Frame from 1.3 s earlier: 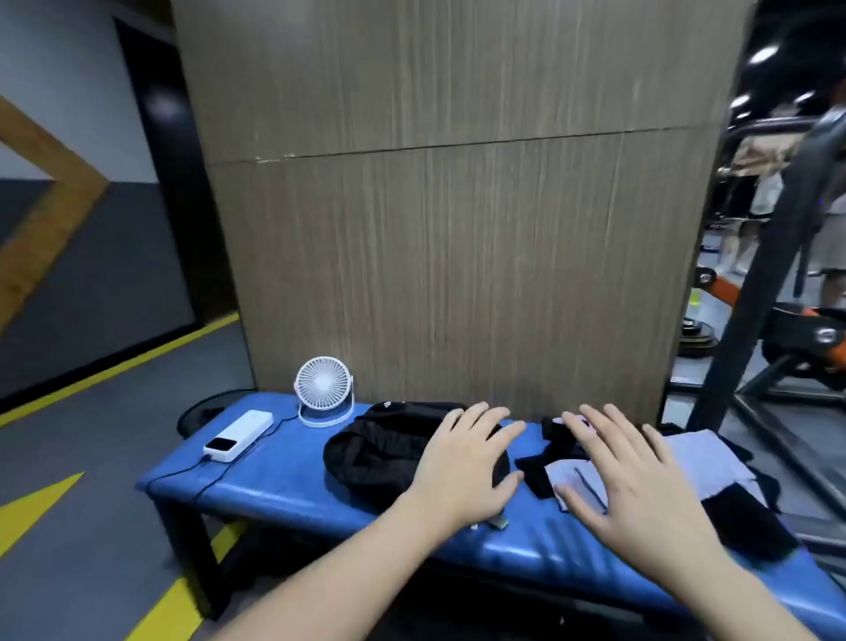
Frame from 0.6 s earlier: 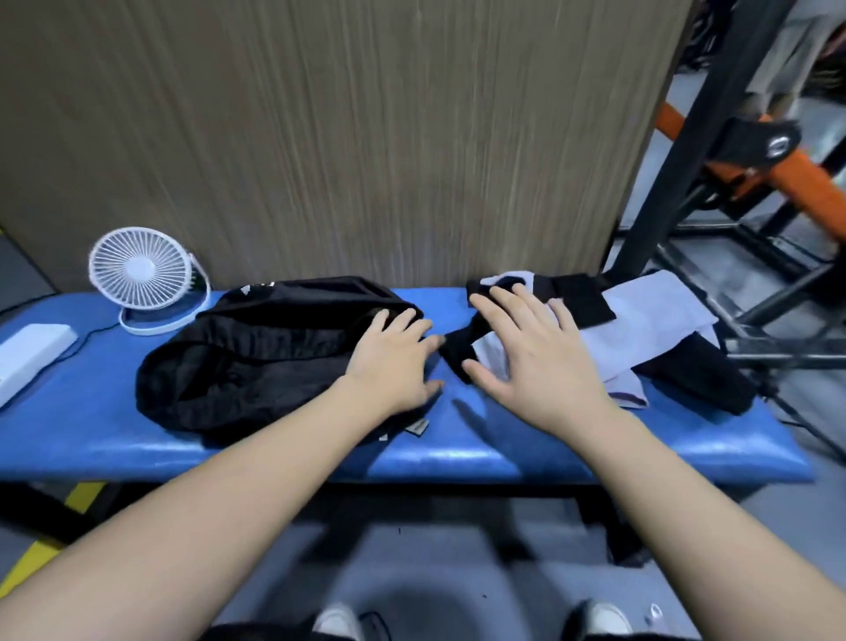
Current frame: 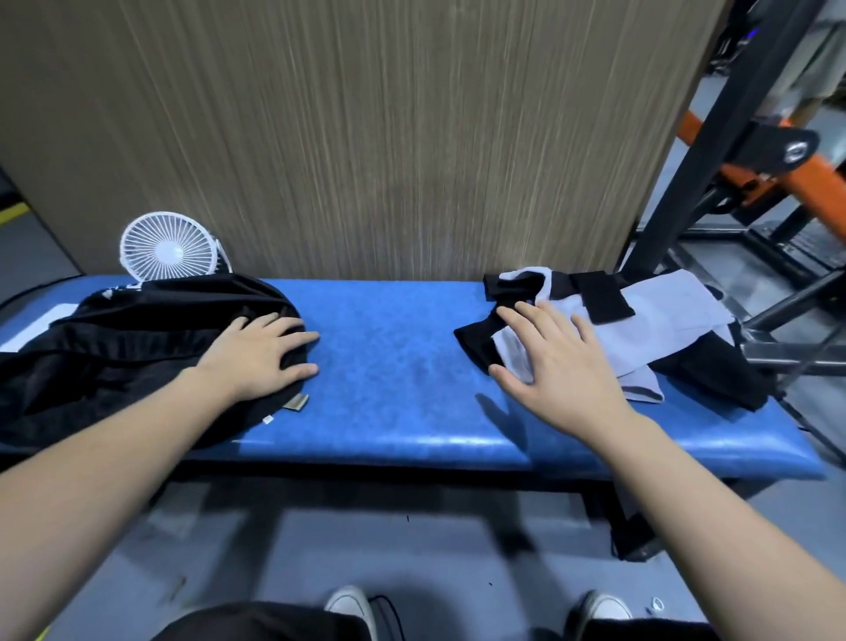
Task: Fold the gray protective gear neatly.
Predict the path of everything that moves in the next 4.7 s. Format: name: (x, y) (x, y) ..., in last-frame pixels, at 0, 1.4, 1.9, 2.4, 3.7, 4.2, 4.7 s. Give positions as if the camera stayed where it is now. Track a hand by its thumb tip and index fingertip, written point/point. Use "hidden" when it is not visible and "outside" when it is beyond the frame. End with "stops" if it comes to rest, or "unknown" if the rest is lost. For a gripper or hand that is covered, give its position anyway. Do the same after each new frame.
black fabric bag: (139, 363) (176, 357) stops
gray knee sleeve: (634, 330) (629, 321) (518, 358) (437, 394) (416, 377) (421, 383) (390, 385)
left hand: (317, 363)/(317, 329) (578, 346)/(584, 337) (446, 368)/(465, 365) (337, 418)/(354, 409) (386, 365)/(399, 375) (382, 391)/(392, 352) (346, 383)/(361, 370)
right hand: (496, 364)/(509, 312) (600, 384)/(597, 341) (606, 384)/(588, 354) (540, 399)/(520, 385) (414, 403)/(394, 381) (463, 388)/(451, 372) (423, 405)/(418, 370)

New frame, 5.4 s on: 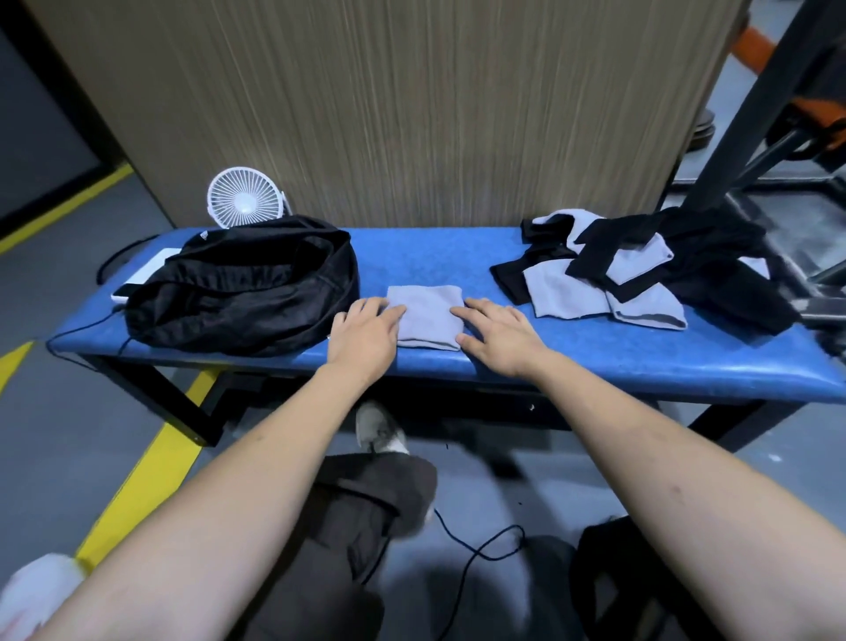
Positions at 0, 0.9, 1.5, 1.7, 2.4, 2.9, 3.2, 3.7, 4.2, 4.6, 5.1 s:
gray knee sleeve: (592, 295) (592, 295) (579, 290) (585, 291) (568, 287) (518, 318) (538, 320) (512, 336) (521, 338) (533, 330) (480, 287)
left hand: (394, 320)/(401, 306) (394, 321)/(402, 305) (547, 301)/(548, 287) (575, 316)/(564, 293) (519, 279)/(518, 287) (451, 318)/(459, 314) (465, 315)/(471, 300) (483, 320)/(486, 301) (507, 325)/(494, 300) (505, 325)/(506, 286) (442, 285)/(453, 252)
right hand: (459, 335)/(455, 307) (465, 337)/(458, 306) (586, 317)/(581, 293) (597, 311)/(596, 280) (641, 317)/(636, 297) (617, 332)/(577, 314) (661, 321)/(616, 303) (526, 313)/(501, 307) (529, 319)/(521, 292) (553, 330)/(549, 290) (506, 290)/(515, 250)

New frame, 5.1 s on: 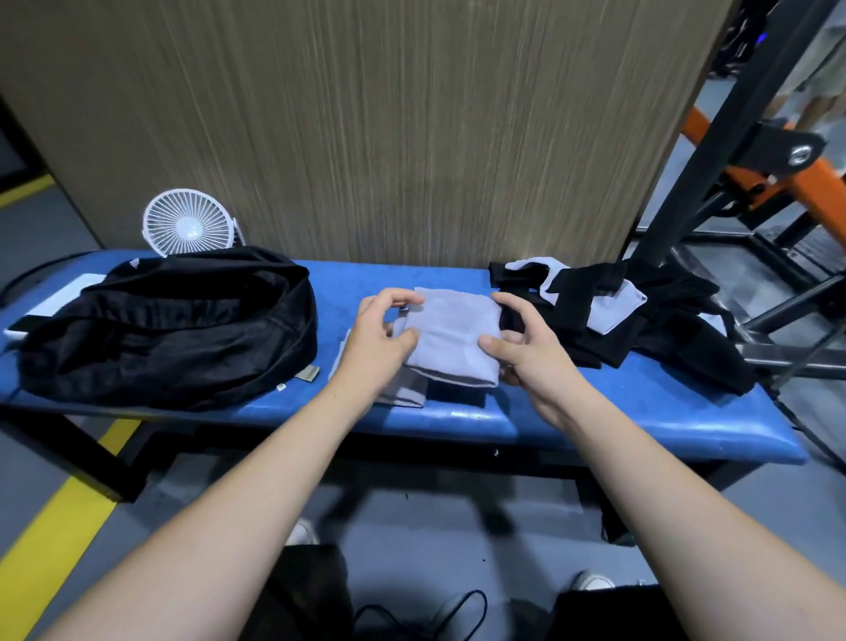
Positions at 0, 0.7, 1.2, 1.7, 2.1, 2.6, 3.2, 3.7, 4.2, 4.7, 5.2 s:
gray knee sleeve: (449, 337) (382, 360) (373, 362) (371, 358) (343, 359) stops
gray knee sleeve: (609, 307) (609, 307) (609, 307) (609, 307) (609, 307) (616, 306) (614, 307) (646, 339) (628, 328) (510, 384) (504, 389)
left hand: (409, 335)/(423, 300) (350, 351)/(357, 334) (348, 360)/(366, 342) (354, 353)/(366, 340) (463, 341)/(466, 332) (596, 351)/(597, 341) (585, 346)/(584, 299) (553, 343)/(576, 328) (523, 314)/(536, 301) (440, 405)/(436, 393) (438, 380)/(435, 357)
right hand: (479, 342)/(488, 300) (402, 356)/(406, 334) (384, 384)/(384, 353) (400, 370)/(399, 345) (569, 333)/(562, 327) (621, 339)/(613, 315) (642, 319)/(634, 300) (704, 326)/(714, 319) (709, 356)/(707, 315) (611, 379)/(575, 366) (588, 396)/(570, 370)

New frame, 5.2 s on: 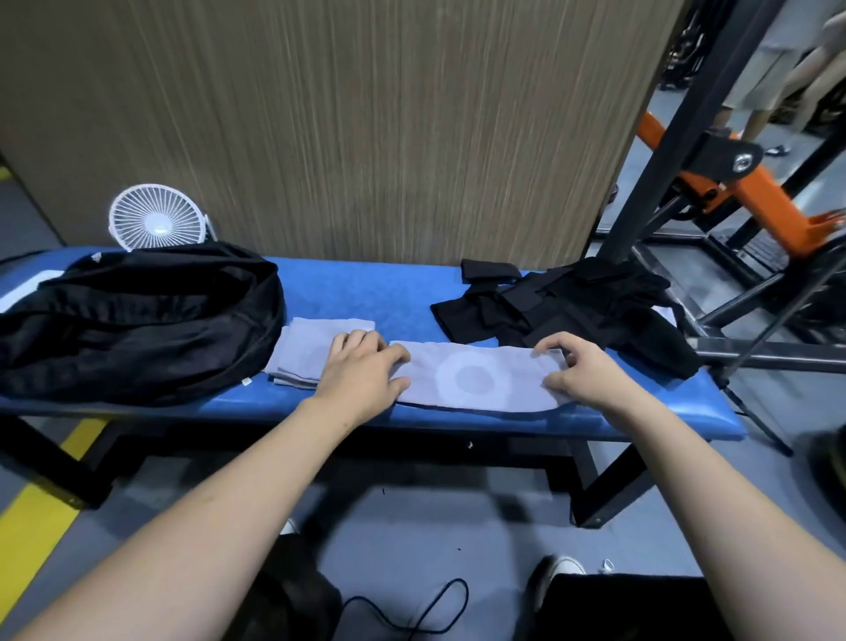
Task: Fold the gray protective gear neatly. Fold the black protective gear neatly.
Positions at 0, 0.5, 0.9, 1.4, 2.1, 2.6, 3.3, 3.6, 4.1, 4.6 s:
gray knee sleeve: (475, 378) (481, 379) (454, 383) (445, 390) (398, 334) (324, 347) (340, 353) (288, 333) stops
left hand: (412, 371)/(409, 349) (415, 367)/(419, 353) (412, 368)/(419, 353) (424, 368)/(425, 352) (358, 329)/(367, 300) (291, 342)/(297, 317) (335, 357)/(332, 324) (323, 346)/(324, 316) (293, 340)/(302, 316) (416, 329)/(411, 310)
right hand: (552, 382)/(536, 358) (555, 361)/(531, 344) (463, 352)/(446, 318) (437, 381)/(429, 357) (419, 352)/(419, 323) (347, 356)/(351, 331) (349, 366)/(356, 333) (410, 349)/(416, 321) (475, 355)/(479, 324) (526, 362)/(527, 329)

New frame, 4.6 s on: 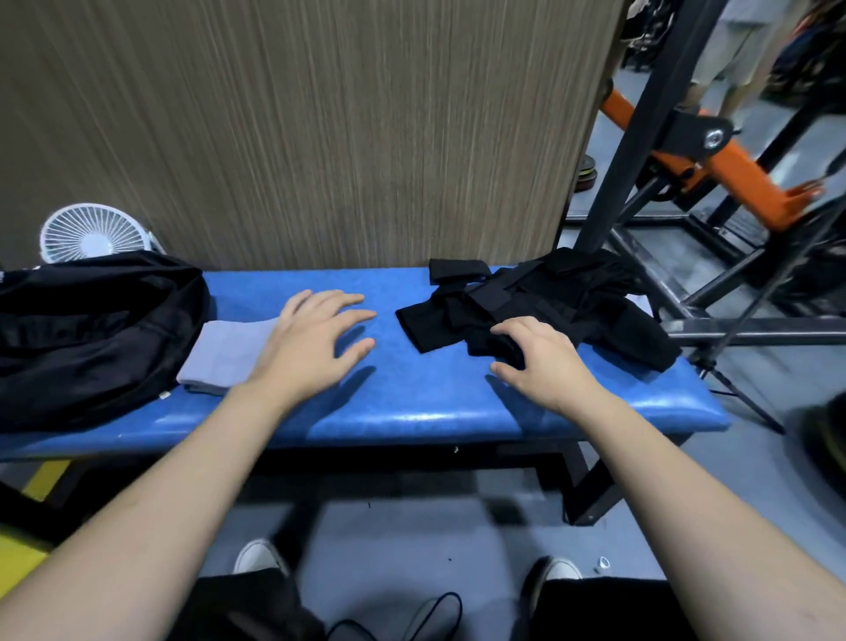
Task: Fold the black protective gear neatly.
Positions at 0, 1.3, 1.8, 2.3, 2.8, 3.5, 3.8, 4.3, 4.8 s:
black wrist wrap: (529, 321) (521, 367) (429, 387) (378, 386) (373, 386) (341, 364) (385, 383) (383, 384) (368, 373)
left hand: (370, 341)/(368, 319) (501, 357)/(510, 348) (371, 369)/(404, 377) (327, 371)/(351, 361) (369, 384)/(332, 364) (317, 348)/(335, 321) (386, 378)/(392, 365) (374, 382)/(339, 364) (350, 365)/(336, 355)
right hand: (494, 365)/(494, 329) (545, 335)/(539, 346) (483, 400)/(472, 350) (458, 400)/(456, 362) (387, 400)/(395, 357) (399, 396)/(401, 363) (414, 393)/(420, 363) (426, 397)/(432, 360) (424, 399)/(431, 362)

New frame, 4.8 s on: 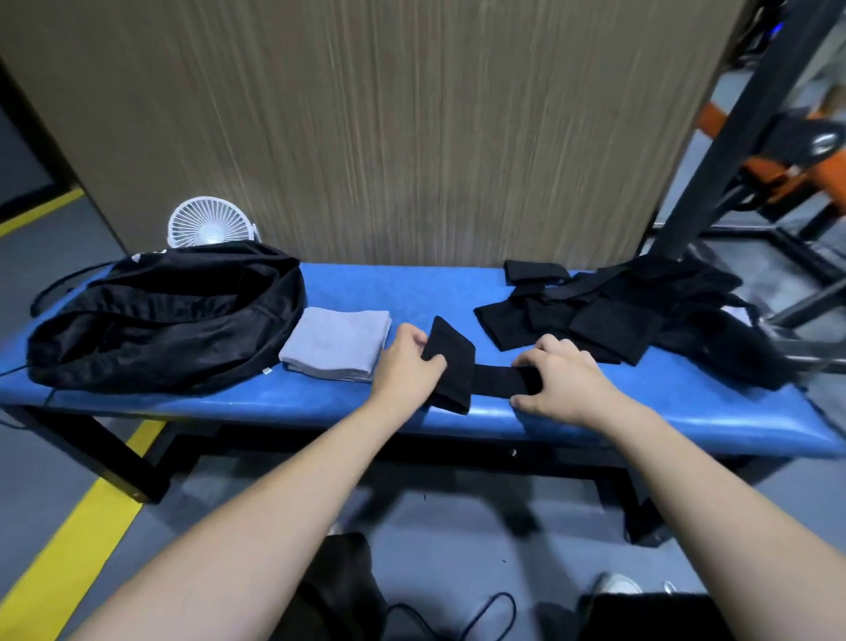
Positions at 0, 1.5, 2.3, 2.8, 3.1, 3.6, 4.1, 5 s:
black wrist wrap: (453, 366) (467, 371) (447, 363) (422, 362) stops
black wrist wrap: (616, 328) (616, 328) (616, 328) (616, 328) (616, 328) (609, 327) (607, 335) (525, 382)
left hand: (438, 357)/(425, 347) (455, 367)/(457, 352) (434, 363)/(443, 339) (540, 354)/(539, 338) (594, 360)/(594, 339) (603, 352)/(587, 321) (580, 342)/(605, 322) (479, 376)/(511, 382)
right hand: (508, 396)/(514, 360) (471, 383)/(474, 352) (468, 365)/(472, 342) (585, 357)/(588, 335) (633, 353)/(647, 329) (626, 344)/(625, 327) (623, 335)/(633, 306) (598, 335)/(616, 304)

